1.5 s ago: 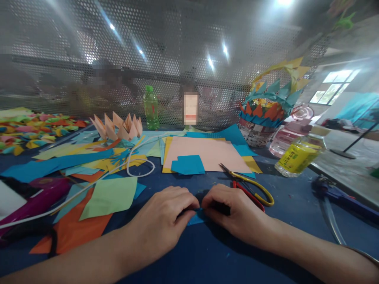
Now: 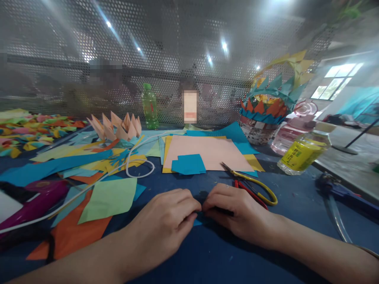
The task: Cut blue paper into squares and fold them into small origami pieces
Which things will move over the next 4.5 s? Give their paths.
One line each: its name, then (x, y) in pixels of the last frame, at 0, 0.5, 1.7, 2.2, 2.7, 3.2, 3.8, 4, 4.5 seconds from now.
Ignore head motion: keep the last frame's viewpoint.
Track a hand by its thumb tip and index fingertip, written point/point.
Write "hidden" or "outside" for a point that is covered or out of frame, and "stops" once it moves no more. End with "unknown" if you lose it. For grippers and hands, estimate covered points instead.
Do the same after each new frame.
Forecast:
left hand: (193, 212)/(199, 218) (192, 211)/(201, 213) (187, 215)/(190, 230) (175, 226)/(192, 229) (180, 229)/(186, 239) (191, 227)/(199, 236) (194, 229)/(197, 233) (195, 227)/(199, 229) (191, 233)/(196, 235)
right hand: (208, 213)/(204, 216) (207, 209)/(205, 212) (215, 213)/(205, 221) (219, 214)/(205, 224) (215, 212)/(211, 225) (214, 211)/(214, 225) (218, 212)/(217, 225) (216, 214)/(214, 225) (213, 216)/(220, 228)

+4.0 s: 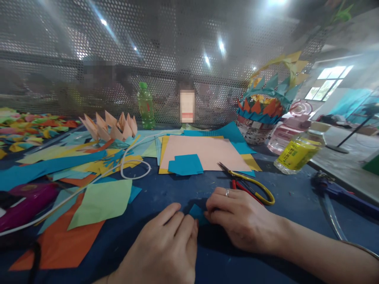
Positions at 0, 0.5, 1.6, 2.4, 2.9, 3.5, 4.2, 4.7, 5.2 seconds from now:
folded blue origami piece: (198, 215) (197, 214) (197, 213) (188, 221) (191, 193) (191, 195) (192, 184) (211, 147) (217, 138)
left hand: (192, 231)/(196, 232) (188, 236)/(193, 238) (190, 238)/(198, 228) (182, 204)/(191, 203) (192, 202)/(189, 210) (195, 202)/(187, 204) (192, 185)/(173, 204) (179, 177)/(180, 186) (182, 188)/(187, 185)
right hand: (214, 215)/(212, 226) (211, 217)/(218, 230) (208, 206)/(195, 205) (199, 215)/(197, 209) (196, 197)/(194, 190) (194, 202)/(201, 207) (204, 183)/(211, 197) (223, 150)/(227, 164) (228, 143)/(228, 155)

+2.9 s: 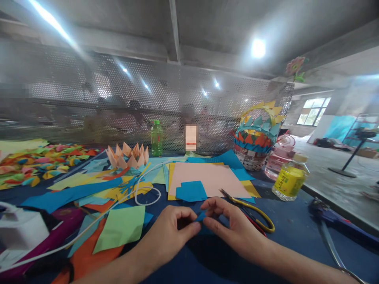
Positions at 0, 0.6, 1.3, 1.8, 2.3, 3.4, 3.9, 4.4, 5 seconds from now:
folded blue origami piece: (201, 216) (202, 217) (202, 208) (215, 175) (220, 167) (209, 180) stops
blue paper square: (194, 191) (194, 191) (194, 191) (194, 191) (194, 191) (201, 215) (202, 213) (203, 221) (204, 225)
left hand: (201, 224)/(199, 233) (204, 224)/(198, 227) (202, 208)/(186, 226) (190, 202)/(190, 210) (192, 213)/(196, 210) (191, 232)/(201, 222) (185, 223)/(190, 230) (195, 239)/(201, 234) (193, 232)/(202, 225)
right hand: (205, 220)/(203, 214) (204, 224)/(210, 230) (211, 207)/(218, 220) (225, 178)/(229, 190) (228, 171)/(230, 181) (217, 216)/(212, 226) (218, 217)/(216, 227) (214, 228)/(216, 240) (216, 238)/(207, 232)

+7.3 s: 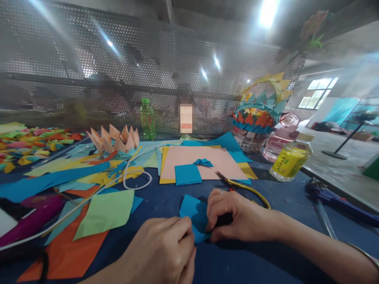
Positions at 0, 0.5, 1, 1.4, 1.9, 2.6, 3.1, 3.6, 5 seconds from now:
left hand: (187, 244)/(189, 254) (192, 244)/(192, 253) (192, 244)/(189, 259) (192, 241)/(188, 258) (195, 239)/(196, 245) (189, 242)/(192, 245) (189, 237)/(194, 242) (188, 240)/(191, 248) (174, 237)/(185, 253)
right hand: (209, 243)/(213, 238) (203, 227)/(210, 228) (204, 225)/(213, 228) (203, 223)/(211, 226) (203, 222)/(212, 226) (202, 223)/(212, 224) (213, 223)/(205, 208) (200, 221)/(203, 223) (199, 225)/(203, 224)

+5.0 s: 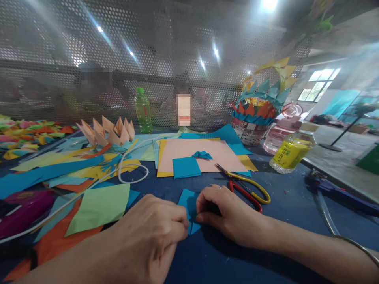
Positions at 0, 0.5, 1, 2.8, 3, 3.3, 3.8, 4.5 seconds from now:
blue paper square: (190, 209) (190, 208) (190, 204) (197, 206) (197, 206) (197, 206) (198, 205) (197, 209)
right hand: (198, 218)/(202, 217) (198, 216)/(202, 217) (200, 216)/(202, 218) (224, 205)/(197, 187) (222, 199)/(199, 203) (219, 198)/(198, 202) (213, 200)/(203, 207) (215, 215)/(203, 218)

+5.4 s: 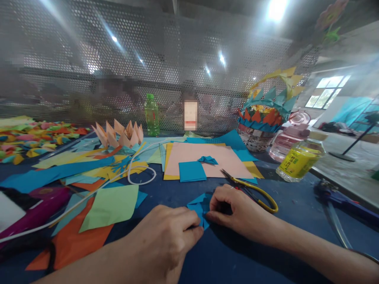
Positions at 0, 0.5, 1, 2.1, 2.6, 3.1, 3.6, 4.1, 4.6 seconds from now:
right hand: (208, 215)/(215, 216) (208, 213)/(213, 215) (208, 214)/(214, 215) (207, 221)/(212, 203) (222, 203)/(212, 195) (230, 202)/(210, 193) (224, 202)/(215, 203) (214, 236)/(215, 235) (215, 230)/(217, 226)

